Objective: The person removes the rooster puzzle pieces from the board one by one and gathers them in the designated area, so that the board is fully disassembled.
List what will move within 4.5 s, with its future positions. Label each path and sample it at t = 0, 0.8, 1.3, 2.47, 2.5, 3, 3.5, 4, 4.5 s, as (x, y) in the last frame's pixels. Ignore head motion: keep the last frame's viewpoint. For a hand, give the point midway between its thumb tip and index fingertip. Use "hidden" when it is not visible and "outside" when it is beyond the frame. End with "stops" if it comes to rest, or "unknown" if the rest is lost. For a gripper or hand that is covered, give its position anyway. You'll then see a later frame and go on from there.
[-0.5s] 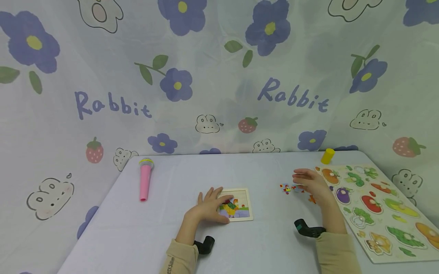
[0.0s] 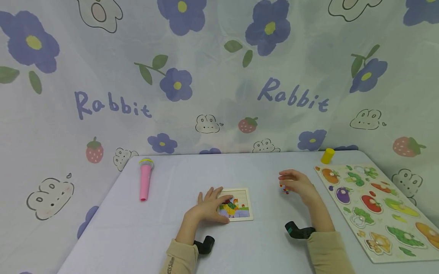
green and white jigsaw piece: (234, 204) (234, 204) (234, 204) (236, 201) (238, 201) (261, 196) (273, 189) (286, 187) (302, 190)
right hand: (278, 178) (252, 189) (237, 199) (235, 198) (236, 197) (259, 192) (273, 185) (287, 180) (301, 183)

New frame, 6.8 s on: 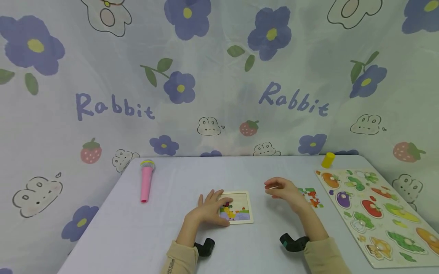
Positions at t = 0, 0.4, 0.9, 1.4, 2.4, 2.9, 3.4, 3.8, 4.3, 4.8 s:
dark purple patterned jigsaw piece: (226, 206) (226, 206) (226, 206) (226, 206) (224, 204) (236, 197) (261, 191) (271, 190) (284, 196) (290, 203)
right hand: (263, 189) (253, 191) (237, 197) (226, 204) (222, 207) (237, 197) (259, 192) (272, 190) (284, 195) (290, 203)

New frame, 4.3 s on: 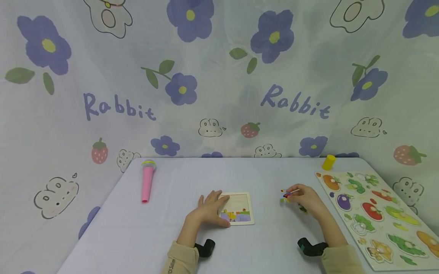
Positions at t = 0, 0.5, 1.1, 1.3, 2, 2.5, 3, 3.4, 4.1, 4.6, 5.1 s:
dark purple patterned jigsaw piece: (285, 198) (291, 205) stops
lavender and green corner jigsaw piece: (244, 217) (244, 217) (244, 217) (244, 217) (244, 217) (244, 217) (243, 217) (242, 216) (270, 205) (311, 202) (323, 213)
right hand: (285, 197) (291, 205) (287, 198) (283, 195) (261, 200) (245, 213) (241, 219) (243, 214) (269, 202) (304, 197) (323, 208)

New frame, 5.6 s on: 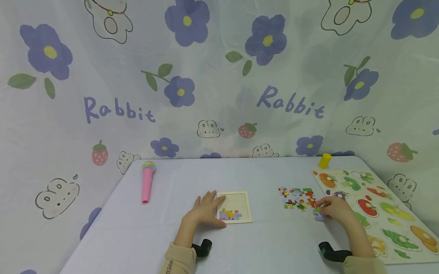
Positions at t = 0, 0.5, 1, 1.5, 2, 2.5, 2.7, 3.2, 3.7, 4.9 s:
yellow and lavender jigsaw piece: (232, 215) (232, 215) (232, 215) (232, 215) (232, 215) (232, 215) (232, 215) (232, 214) (232, 212) (265, 200)
right hand: (318, 211) (316, 212) (307, 200) (282, 194) (255, 198) (234, 213) (231, 218) (231, 218) (231, 213) (265, 200)

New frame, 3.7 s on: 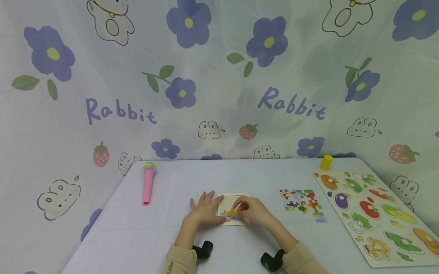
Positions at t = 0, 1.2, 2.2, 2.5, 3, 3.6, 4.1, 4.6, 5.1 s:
yellow and lavender jigsaw piece: (233, 213) (266, 202) (287, 204) (296, 209) (304, 217) stops
right hand: (232, 214) (266, 202) (287, 205) (297, 210) (304, 217) (288, 205) (265, 203) (248, 204) (232, 212)

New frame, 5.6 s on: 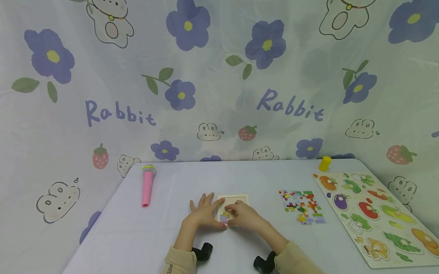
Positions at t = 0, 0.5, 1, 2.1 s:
lavender corner jigsaw piece with yellow tab: (224, 218) (223, 217) (236, 206) hidden
right hand: (222, 221) (221, 218) (233, 204) unknown

